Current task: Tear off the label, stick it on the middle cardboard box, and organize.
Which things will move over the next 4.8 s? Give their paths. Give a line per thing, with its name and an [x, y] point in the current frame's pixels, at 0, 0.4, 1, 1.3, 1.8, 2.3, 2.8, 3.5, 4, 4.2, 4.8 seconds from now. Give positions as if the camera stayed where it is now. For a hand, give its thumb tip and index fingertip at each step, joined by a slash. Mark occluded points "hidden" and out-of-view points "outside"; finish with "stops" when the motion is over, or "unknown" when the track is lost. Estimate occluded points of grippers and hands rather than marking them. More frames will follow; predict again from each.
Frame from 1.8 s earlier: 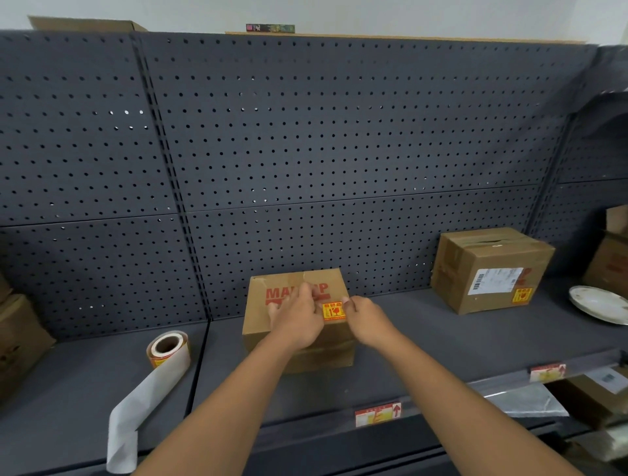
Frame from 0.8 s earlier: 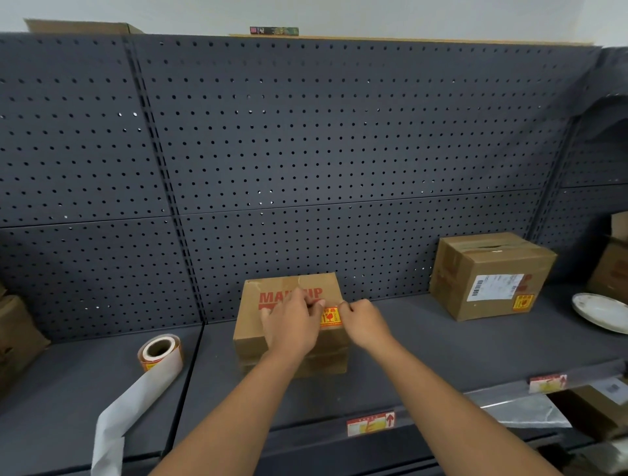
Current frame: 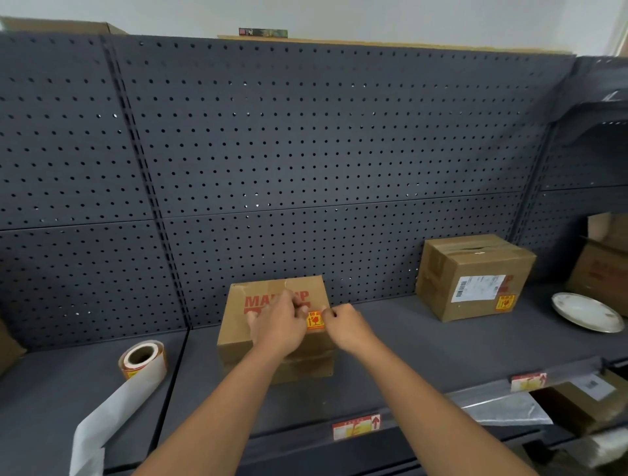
cardboard box with red MAKEUP print: [277, 329] [277, 329] [277, 329] [280, 332] [281, 324] [282, 324] [287, 335] [286, 336] [283, 334] [286, 336] [352, 313]
yellow and red fragile label: [315, 319] [314, 320] [315, 317] [315, 318] [317, 319] [319, 350] [324, 373] [323, 375] [323, 374] [327, 374] [405, 357]
left hand: [304, 301]/[299, 301] [305, 308]/[301, 302] [244, 291]/[240, 288] [244, 302]/[229, 316] [245, 298]/[240, 309] [244, 334]/[230, 305] [252, 369]/[229, 328] [240, 298]/[215, 286] [237, 305]/[244, 298] [240, 307]/[251, 301] [318, 283]/[329, 274]
right hand: [324, 307]/[329, 329] [322, 306]/[322, 329] [348, 286]/[347, 306] [327, 291]/[326, 311] [323, 297]/[316, 311] [325, 329]/[332, 297] [332, 360]/[338, 325] [336, 287]/[330, 288] [329, 292]/[322, 301] [329, 294]/[322, 301] [414, 278]/[400, 280]

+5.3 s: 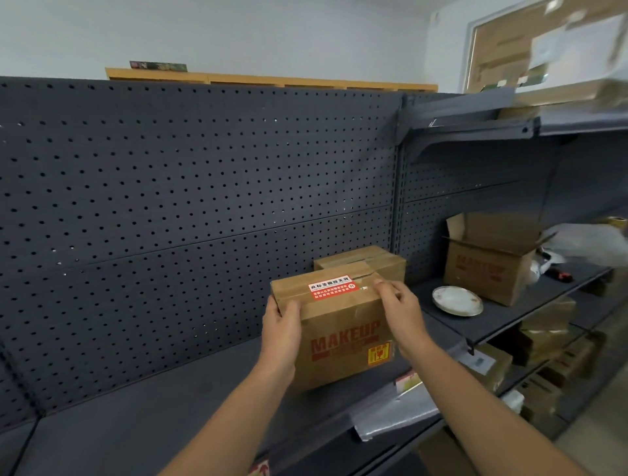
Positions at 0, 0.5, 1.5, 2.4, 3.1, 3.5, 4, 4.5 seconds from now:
cardboard box with red MAKEUP print: [334, 326] [391, 315] [395, 317] [390, 315] stops
yellow and red fragile label: [379, 353] [433, 334] [436, 335] [432, 339] stops
left hand: [296, 296]/[296, 286] [365, 283]/[338, 279] [368, 286]/[363, 291] [233, 344]/[227, 312] outside outside unknown
right hand: [380, 278]/[374, 282] [431, 267]/[426, 274] [430, 270]/[431, 257] [311, 336]/[309, 312] [113, 398]/[124, 374] outside outside outside

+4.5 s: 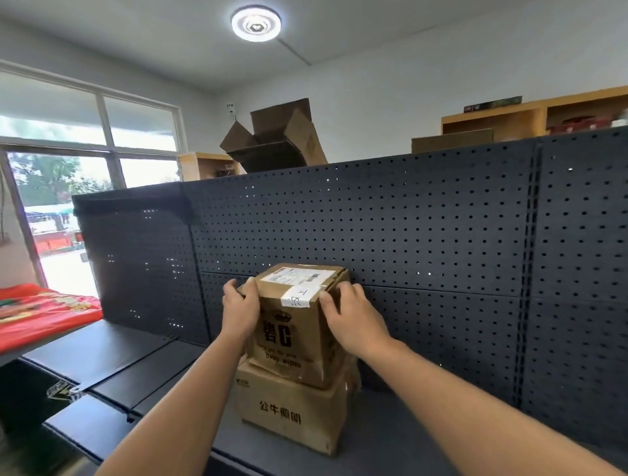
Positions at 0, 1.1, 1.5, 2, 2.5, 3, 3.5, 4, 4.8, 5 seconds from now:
baby wipes cardboard box: [296, 324] [349, 329] [478, 359] outside outside outside outside outside outside outside
left hand: [251, 277]/[235, 279] [298, 282]/[302, 292] [427, 309]/[417, 305] outside outside outside outside outside outside [606, 415]/[608, 411]
right hand: [323, 289]/[333, 292] [391, 282]/[383, 294] [572, 316]/[540, 322] outside outside outside outside outside outside outside

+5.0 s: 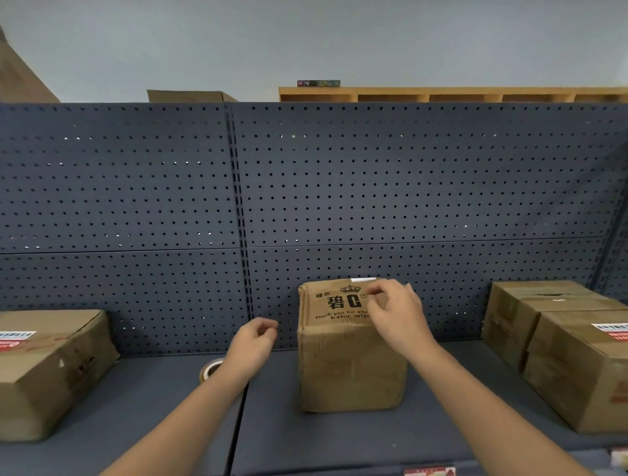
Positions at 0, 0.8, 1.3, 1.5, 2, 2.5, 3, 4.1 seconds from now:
roll of yellow labels with white backing strip: [213, 373] [218, 381] [221, 385] [219, 387] [220, 386] [220, 384] [227, 377] [232, 371]
yellow and red fragile label: hidden hidden hidden hidden hidden [242, 394] [255, 390] [272, 363]
left hand: [272, 327]/[278, 324] [208, 414]/[220, 385] [224, 409]/[242, 387] [230, 398]/[242, 396] [236, 397]/[242, 400] [236, 395]/[240, 397] [218, 395]/[229, 393] [263, 365]/[266, 366]
right hand: [371, 297]/[364, 293] [236, 382]/[227, 372] [256, 393]/[249, 390] [255, 394]/[248, 400] [241, 394]/[239, 398] [246, 391]/[246, 400] [270, 386]/[265, 397] [266, 377]/[270, 366]

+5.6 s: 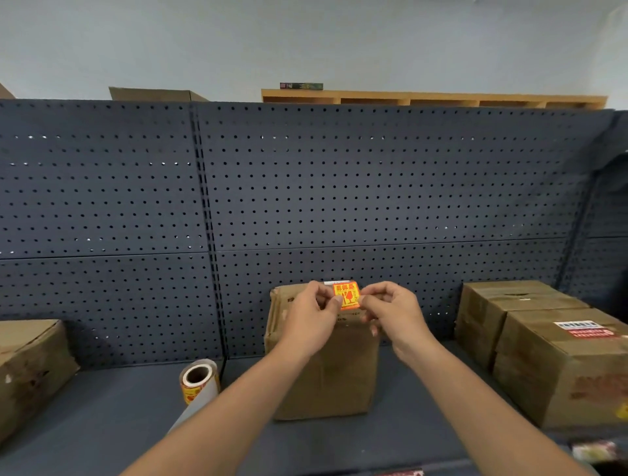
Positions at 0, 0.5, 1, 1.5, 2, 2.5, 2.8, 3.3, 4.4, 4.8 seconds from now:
yellow and red fragile label: [346, 295] [355, 311] [357, 318] stops
left hand: [339, 295]/[335, 296] [350, 308]/[332, 296] [352, 316]/[338, 306] [351, 316]/[346, 315] [346, 308]/[342, 309] [349, 311]/[344, 309] [346, 315]/[344, 307] [347, 315]/[346, 303] [346, 307]/[340, 308] [340, 314]/[341, 306]
right hand: [361, 301]/[362, 297] [372, 314]/[371, 312] [364, 321]/[371, 316] [354, 304]/[373, 315] [364, 304]/[367, 318] [365, 307]/[366, 321] [353, 307]/[365, 321] [353, 305]/[363, 321] [354, 311]/[364, 331] [364, 311]/[364, 332]

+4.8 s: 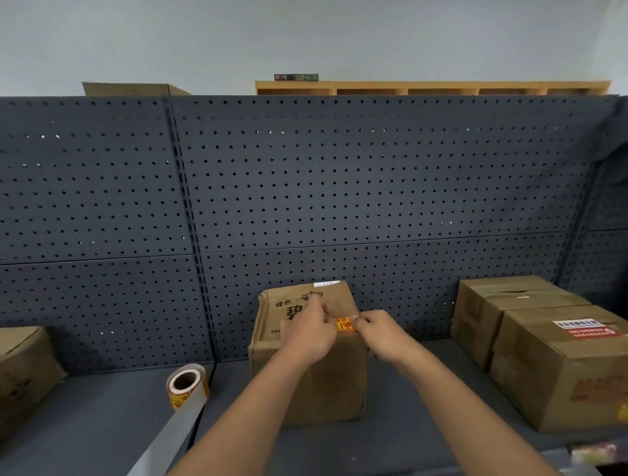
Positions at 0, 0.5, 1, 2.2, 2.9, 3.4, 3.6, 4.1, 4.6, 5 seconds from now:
baby wipes cardboard box: [308, 353] [311, 354] [317, 346] [309, 364] [310, 364] [353, 349] [338, 365] [329, 366] stops
yellow and red fragile label: [345, 324] [343, 322] [341, 309] hidden hidden hidden hidden hidden hidden hidden
left hand: [329, 317]/[330, 309] [277, 321]/[264, 311] [259, 333]/[265, 328] [273, 318]/[269, 296] [272, 317]/[273, 303] [276, 360]/[288, 353] [265, 382]/[277, 383] [226, 386]/[233, 373] [184, 419]/[187, 395] [196, 425]/[186, 402]
right hand: [354, 313]/[354, 335] [351, 308]/[351, 312] [344, 304]/[344, 293] [344, 315]/[365, 304] [350, 322]/[342, 339] [302, 301]/[312, 323] [277, 336]/[295, 340] [262, 342]/[284, 341] [219, 353]/[219, 359] [184, 388]/[194, 397]

